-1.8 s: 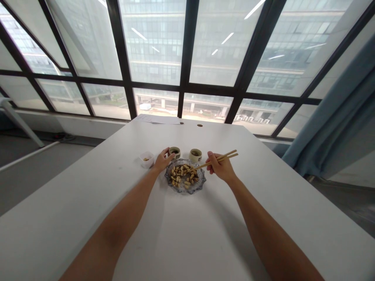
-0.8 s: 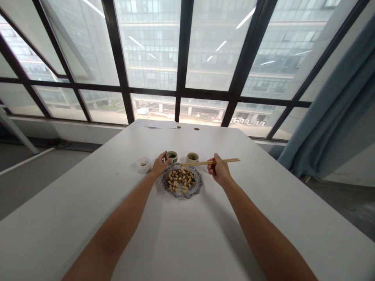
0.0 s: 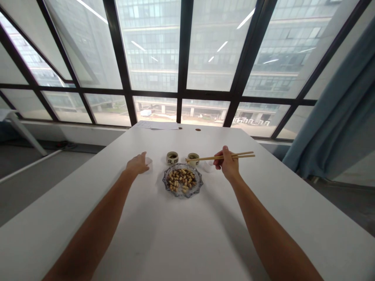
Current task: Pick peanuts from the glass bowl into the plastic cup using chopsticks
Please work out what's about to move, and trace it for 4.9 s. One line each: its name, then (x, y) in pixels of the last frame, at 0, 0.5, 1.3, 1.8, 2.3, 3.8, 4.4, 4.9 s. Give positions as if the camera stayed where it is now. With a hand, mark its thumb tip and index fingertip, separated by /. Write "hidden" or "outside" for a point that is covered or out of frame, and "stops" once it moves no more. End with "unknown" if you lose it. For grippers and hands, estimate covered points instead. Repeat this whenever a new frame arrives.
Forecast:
wooden chopsticks: (221, 157) (207, 159) (198, 175) (208, 170) (211, 167) (206, 169) (206, 170) (210, 166)
small clear plastic cup: (147, 164) (157, 164) stops
left hand: (148, 168)/(145, 153) (159, 169)/(159, 154) (159, 168)/(155, 155) stops
right hand: (224, 144)/(216, 156) (211, 147)/(202, 157) (193, 165)/(194, 176) (202, 161)/(203, 173) (203, 161)/(204, 171) (200, 163)/(199, 171) (200, 162)/(201, 172) (211, 156)/(205, 167)

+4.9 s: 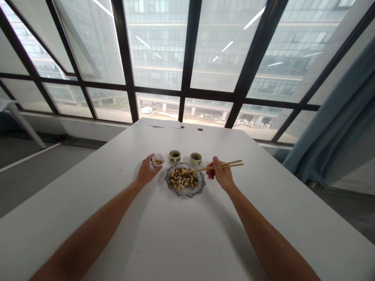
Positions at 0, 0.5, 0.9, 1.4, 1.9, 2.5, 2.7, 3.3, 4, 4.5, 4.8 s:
wooden chopsticks: (214, 167) (229, 161) (246, 156) (243, 157) (231, 162) (216, 166) (213, 169) (220, 166) (217, 173) stops
left hand: (160, 166)/(154, 154) (158, 162)/(149, 152) (209, 168)/(206, 153) (209, 171)/(213, 155) (182, 158)/(184, 156) (172, 172)/(173, 167) (172, 172)/(173, 167) (163, 165)/(164, 159) (159, 165)/(150, 155) (160, 166)/(154, 156) (158, 167)/(154, 156)
right hand: (215, 157)/(208, 167) (232, 150)/(221, 160) (245, 145)/(237, 156) (240, 145)/(234, 158) (223, 151)/(219, 166) (210, 160)/(209, 168) (206, 162)/(206, 170) (222, 156)/(215, 166) (223, 163)/(216, 172) stops

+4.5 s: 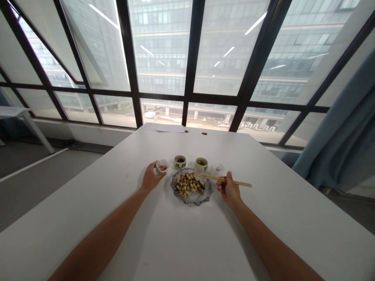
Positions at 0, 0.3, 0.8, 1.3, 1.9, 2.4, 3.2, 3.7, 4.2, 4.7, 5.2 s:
wooden chopsticks: (223, 180) (223, 179) (224, 178) (233, 176) (210, 164) (222, 169) (231, 182) (227, 183) stops
left hand: (164, 172)/(159, 161) (163, 173)/(159, 161) (162, 169)/(152, 159) (183, 164)/(178, 151) (184, 166)/(181, 152) (184, 163)/(180, 154) (162, 170)/(154, 158) (160, 169)/(150, 159) (160, 170)/(152, 161) (161, 172)/(154, 163) (161, 172)/(155, 162)
right hand: (229, 169)/(222, 178) (230, 168)/(222, 177) (232, 168)/(223, 177) (242, 166)/(229, 173) (212, 157)/(205, 163) (221, 160)/(212, 169) (239, 172)/(227, 179) (234, 172)/(225, 180) stops

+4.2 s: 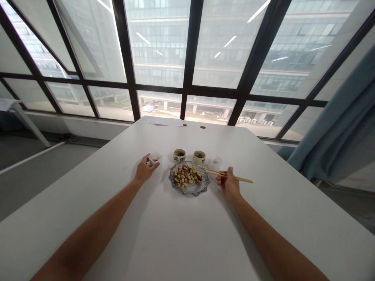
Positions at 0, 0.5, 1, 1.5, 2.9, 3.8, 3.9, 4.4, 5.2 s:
wooden chopsticks: (224, 175) (222, 174) (222, 174) (210, 166) (222, 171) (225, 175) (225, 176) (225, 173) (205, 154)
small clear plastic cup: (155, 158) (155, 159) (157, 159) (163, 160) (160, 160) (161, 160) (160, 160) (158, 159) (155, 158)
left hand: (158, 163)/(150, 154) (159, 165)/(152, 156) (159, 164)/(153, 155) (164, 167)/(159, 155) (163, 166)/(157, 156) (163, 166)/(157, 155) (162, 165)/(157, 155) (170, 159)/(163, 146) (184, 159)/(180, 145)
right hand: (231, 165)/(221, 173) (231, 165)/(220, 172) (232, 164)/(221, 173) (216, 158)/(206, 163) (227, 159)/(219, 168) (232, 164)/(224, 173) (232, 164)/(224, 173) (233, 163)/(223, 171) (206, 146)/(201, 153)

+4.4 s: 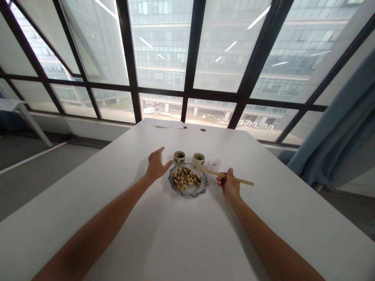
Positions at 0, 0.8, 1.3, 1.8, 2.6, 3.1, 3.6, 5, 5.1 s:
wooden chopsticks: (224, 176) (205, 156) (218, 162) (216, 173) (215, 180) (208, 183) (219, 178) (213, 180) (212, 181)
left hand: (171, 160)/(164, 147) (184, 161)/(180, 146) (183, 157)/(178, 147) (164, 165)/(163, 155) (159, 165)/(151, 154) stops
right hand: (232, 166)/(222, 174) (206, 148)/(200, 155) (217, 153)/(210, 162) (212, 165)/(208, 173) (207, 173)/(205, 180) (200, 179)/(200, 185) (215, 170)/(209, 176) (206, 171)/(206, 182) (205, 172)/(206, 183)

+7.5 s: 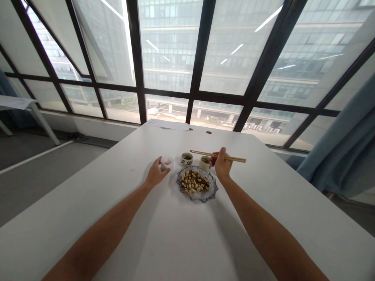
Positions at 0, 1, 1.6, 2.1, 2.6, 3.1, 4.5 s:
wooden chopsticks: (218, 156) (223, 175) (230, 179) (231, 182) (232, 182) (214, 170) (223, 177)
left hand: (169, 169)/(162, 157) (181, 175)/(180, 173) (179, 174)/(179, 170) (168, 166)/(162, 153) (170, 166)/(164, 154) (172, 169)/(168, 155) (170, 167)/(164, 157)
right hand: (223, 147)/(213, 154) (217, 167)/(215, 175) (237, 168)/(228, 177) (234, 173)/(224, 178) (236, 173)/(226, 178) (215, 162)/(206, 167) (216, 170)/(213, 178)

